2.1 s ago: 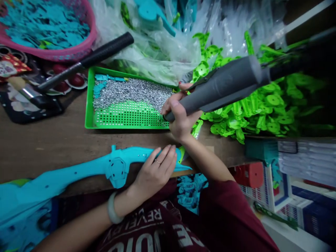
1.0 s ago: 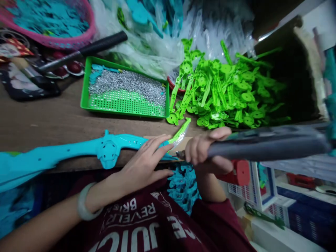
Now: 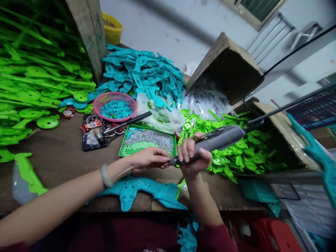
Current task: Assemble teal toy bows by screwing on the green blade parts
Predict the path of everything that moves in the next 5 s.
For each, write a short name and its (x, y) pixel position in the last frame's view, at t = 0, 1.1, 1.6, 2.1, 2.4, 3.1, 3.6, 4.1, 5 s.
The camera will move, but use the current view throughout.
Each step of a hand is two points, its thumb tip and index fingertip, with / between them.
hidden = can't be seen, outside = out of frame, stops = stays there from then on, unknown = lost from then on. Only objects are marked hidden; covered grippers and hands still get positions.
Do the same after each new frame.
gray electric screwdriver: (215, 142) (222, 150) (185, 143) (210, 142) stops
teal toy bow with green blades: (128, 191) (128, 191) (128, 191) (123, 186) (126, 185) (124, 194) (130, 194) (137, 190) (132, 193)
left hand: (171, 160)/(171, 161) (172, 149)/(171, 154) (149, 151)/(149, 145) (143, 188)/(144, 178) (145, 184)/(139, 176) (148, 193)/(143, 176) (155, 191)/(149, 179) (156, 193)/(153, 175) (154, 194)/(153, 177)
right hand: (201, 151)/(198, 138) (196, 142)/(204, 133) (178, 140)/(175, 135) (181, 131)/(180, 132) (185, 127)/(183, 129) (182, 126)/(182, 129) (185, 129)/(184, 127) (198, 128)/(197, 125) (167, 195)/(165, 191)

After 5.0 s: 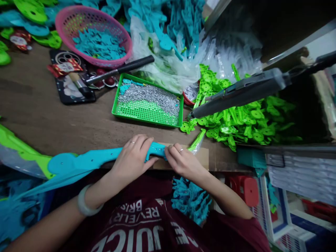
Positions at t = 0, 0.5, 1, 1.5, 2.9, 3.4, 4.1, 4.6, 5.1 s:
teal toy bow with green blades: (131, 154) (130, 153) (129, 154) (130, 155) (110, 178) (107, 180) (124, 168) (144, 160) (148, 160)
black-handled mallet: (116, 72) (116, 72) (116, 72) (116, 72) (97, 125) (27, 132) (165, 121) (194, 170) (224, 160)
left hand: (156, 156)/(154, 140) (155, 155)/(154, 143) (155, 155)/(153, 143) (155, 155)/(152, 143) (48, 188)/(68, 182) (54, 194)/(70, 193) (68, 197)/(73, 200) (169, 166)/(178, 154) (166, 167)/(175, 159)
right hand: (169, 157)/(166, 154) (169, 158)/(167, 154) (169, 157)/(165, 150) (167, 160)/(162, 152) (33, 140)/(22, 126) outside (142, 127)/(139, 117) (205, 175)/(197, 167) (218, 152)/(212, 145)

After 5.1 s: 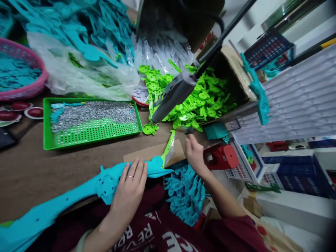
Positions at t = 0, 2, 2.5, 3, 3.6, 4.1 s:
black-handled mallet: (192, 143) hidden hidden hidden outside outside
teal bow half shell: hidden hidden (185, 188) (211, 202) (173, 217) (138, 164)
left hand: (138, 179)/(146, 166) (128, 205)/(132, 197) (148, 201)/(149, 191) (175, 193)/(174, 189) (163, 162)/(170, 165) (3, 220)/(31, 207)
right hand: (182, 140)/(178, 136) (194, 181)/(197, 180) (189, 180)/(192, 180) (226, 217)/(223, 197) (198, 226)/(178, 217) (131, 169)/(110, 170)

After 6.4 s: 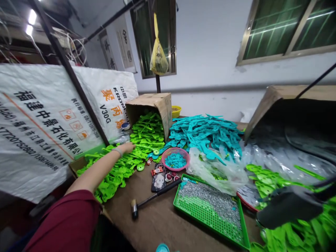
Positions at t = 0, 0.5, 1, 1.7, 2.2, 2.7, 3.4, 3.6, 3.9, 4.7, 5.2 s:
green blade arm with round hub: hidden hidden (136, 154) (185, 226) (201, 248) (197, 242) (195, 239) (197, 228) (205, 237) outside outside
left hand: (136, 152)/(137, 148) (137, 154)/(138, 150) (142, 156)/(142, 158) outside/(199, 244) outside outside (195, 248)/(202, 249) (195, 241)/(198, 241) outside outside outside

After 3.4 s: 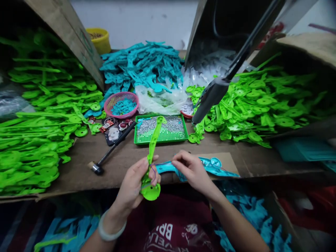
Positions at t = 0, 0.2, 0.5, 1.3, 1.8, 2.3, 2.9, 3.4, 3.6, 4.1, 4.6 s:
green blade arm with round hub: (152, 154) (153, 147) (160, 148) (176, 159) (180, 160) (176, 163) (175, 164) (171, 163) (171, 164) (169, 172) (156, 173)
left hand: (152, 159)/(159, 156) (152, 155)/(156, 154) (161, 157)/(162, 159) (180, 161)/(182, 150) (179, 164)/(184, 151) (176, 168)/(181, 156) (175, 170)/(177, 154) (171, 166)/(175, 158) (172, 168)/(178, 166) (171, 164)/(179, 164) (159, 153)/(165, 158)
right hand: (171, 162)/(172, 167) (166, 175)/(165, 177) (178, 168)/(169, 165) (185, 152)/(184, 158) (184, 158)/(185, 161) (181, 162)/(180, 164) (178, 166)/(180, 169) (176, 163)/(170, 162) (175, 164)/(173, 165) (176, 169)/(169, 163) (180, 162)/(177, 151)

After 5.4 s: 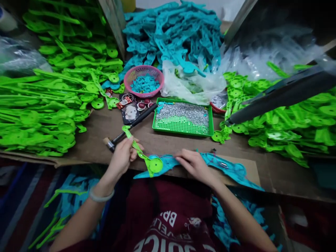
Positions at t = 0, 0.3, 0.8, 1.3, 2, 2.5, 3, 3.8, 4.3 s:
teal bow half shell: (198, 161) (217, 162) (223, 161) (224, 163) (224, 164) (224, 163) (226, 164) stops
green blade arm with round hub: (141, 153) (151, 148) (162, 148) (164, 149) (160, 151) stops
left hand: (138, 135)/(140, 141) (146, 136)/(149, 141) (157, 135)/(159, 140) (161, 136)/(161, 142) (166, 161)/(171, 155) (163, 168)/(169, 165) (171, 161)/(168, 165) (176, 170)/(175, 167) (179, 172)/(178, 167)
right hand: (178, 156)/(175, 159) (199, 158)/(194, 158) (188, 158)/(183, 148) (185, 159)/(181, 159) (179, 169)/(175, 168) (181, 161)/(179, 163) (182, 162)/(183, 166) (182, 165)/(182, 169) (186, 165)/(185, 168)

